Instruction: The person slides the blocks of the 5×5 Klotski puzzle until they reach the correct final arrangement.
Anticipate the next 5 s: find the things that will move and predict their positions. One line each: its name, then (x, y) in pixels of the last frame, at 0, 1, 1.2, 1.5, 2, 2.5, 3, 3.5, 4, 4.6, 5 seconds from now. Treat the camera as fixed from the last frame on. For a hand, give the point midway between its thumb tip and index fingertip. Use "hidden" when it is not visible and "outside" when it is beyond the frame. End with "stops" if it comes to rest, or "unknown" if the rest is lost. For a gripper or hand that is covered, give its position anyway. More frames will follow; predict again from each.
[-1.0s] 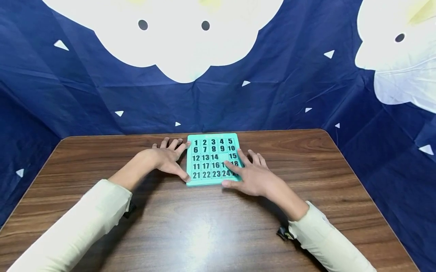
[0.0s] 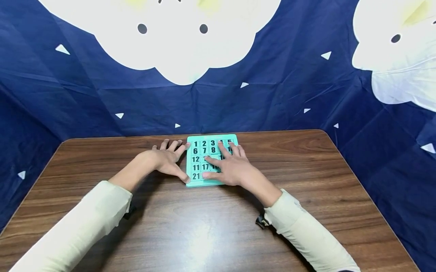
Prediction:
turquoise tile number 11: (196, 168) (195, 167) (196, 159) stops
turquoise tile number 16: (215, 167) (215, 167) (215, 167) (215, 167) (215, 167) (212, 166) (205, 166) stops
turquoise tile number 17: (205, 167) (205, 167) (205, 167) (205, 167) (205, 167) (201, 167) (191, 168) stops
turquoise tile number 21: (196, 177) (196, 177) (196, 177) (196, 177) (196, 177) (196, 177) (196, 177) (196, 177) (195, 175) (196, 175) (206, 175)
turquoise tile number 22: (206, 175) (206, 175) (206, 175) (206, 175) (206, 175) (206, 175) (206, 175) (206, 175) (206, 175) (215, 174) hidden
turquoise tile number 23: (215, 175) (215, 175) (215, 175) (215, 175) (215, 175) (215, 175) (215, 175) (215, 165) stops
right hand: (198, 165) (187, 174) (187, 165) (195, 171) (216, 178) (201, 178) (199, 179) (203, 175) (188, 187) (193, 185) (195, 181)

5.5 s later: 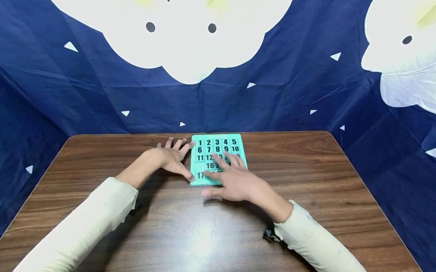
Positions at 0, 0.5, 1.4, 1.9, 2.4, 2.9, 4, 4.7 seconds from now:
turquoise tile number 16: (210, 165) (201, 166) (200, 166) (201, 172) stops
turquoise tile number 17: (200, 175) (200, 175) (210, 176) (210, 172) (210, 169) (210, 166) (219, 166) (220, 165)
turquoise tile number 21: hidden hidden (210, 166) (210, 166) (202, 166) (200, 166) (200, 166) (209, 167)

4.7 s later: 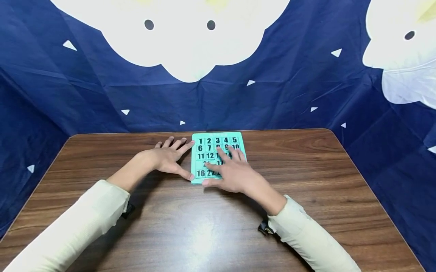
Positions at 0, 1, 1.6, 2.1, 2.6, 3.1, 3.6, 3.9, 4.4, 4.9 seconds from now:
turquoise tile number 17: (220, 163) (220, 163) (220, 163) (211, 164) stops
turquoise tile number 19: hidden hidden hidden hidden (230, 163) (219, 163) stops
turquoise tile number 20: hidden hidden hidden hidden (240, 171) (240, 171) (238, 162) stops
turquoise tile number 22: (211, 173) (206, 173) (201, 173) stops
turquoise tile number 23: (218, 170) (218, 170) (218, 170) (218, 170) (218, 170) (218, 170) (218, 170) (218, 170) (228, 171) (230, 171)
turquoise tile number 24: hidden hidden hidden hidden (230, 171) (230, 171) (230, 171) (235, 171) (239, 170) (239, 170)
right hand: (197, 173) (196, 184) (203, 181) (202, 174) unknown

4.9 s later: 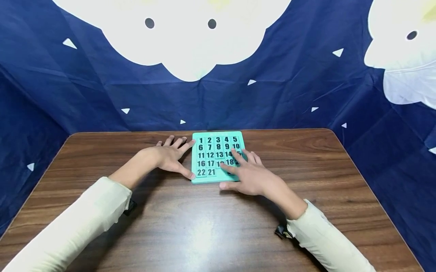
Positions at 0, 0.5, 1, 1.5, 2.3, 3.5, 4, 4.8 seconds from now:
turquoise tile number 16: (201, 164) (201, 164) (201, 164) (201, 164) (201, 164) (202, 164) (202, 173) (202, 173)
turquoise tile number 17: (211, 163) (211, 163) (211, 163) (211, 163) (211, 163) (211, 163) (211, 164) (202, 164)
turquoise tile number 18: (230, 162) (226, 162) (220, 163) (220, 163) (220, 163) (220, 163) (220, 163) (212, 163)
turquoise tile number 19: (221, 165) (221, 172) (221, 172) (229, 171) hidden hidden hidden hidden
turquoise tile number 22: (201, 172) (201, 172) (201, 172) (201, 172) (202, 173) (212, 173) stops
turquoise tile number 23: (230, 171) (231, 171) (230, 168) (226, 162) stops
right hand: (213, 176) (218, 171) (221, 176) (219, 180) (194, 185) (193, 173) (201, 172) (207, 171)

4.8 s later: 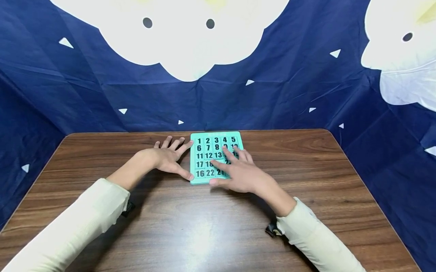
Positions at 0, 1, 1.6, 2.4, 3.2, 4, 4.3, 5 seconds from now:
turquoise tile number 16: (200, 174) (200, 174) (200, 174) (200, 174) (200, 174) (200, 169) (200, 165) (200, 165)
turquoise tile number 17: (200, 165) (200, 165) (200, 165) (200, 165) (202, 164) (210, 164) stops
turquoise tile number 18: (210, 164) (209, 164) (209, 164) (219, 164) stops
turquoise tile number 23: (228, 162) (228, 162) (219, 164) (220, 172) stops
right hand: (206, 171) (218, 171) (214, 173) (212, 173) (196, 173) (193, 178) (202, 169) (236, 180)

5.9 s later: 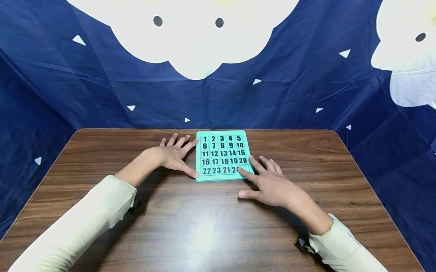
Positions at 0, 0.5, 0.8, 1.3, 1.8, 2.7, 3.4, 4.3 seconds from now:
turquoise tile number 18: (224, 162) (224, 162) (224, 162) (224, 162) (224, 162) hidden (234, 161) (234, 161)
turquoise tile number 19: (234, 161) (234, 161) (234, 161) (234, 161) (234, 161) (243, 161) stops
turquoise tile number 20: (243, 161) (242, 160) (243, 161) (244, 170) (244, 170) (244, 170) hidden hidden
right hand: (232, 181) (237, 171) (238, 170) (239, 179) (228, 170) unknown

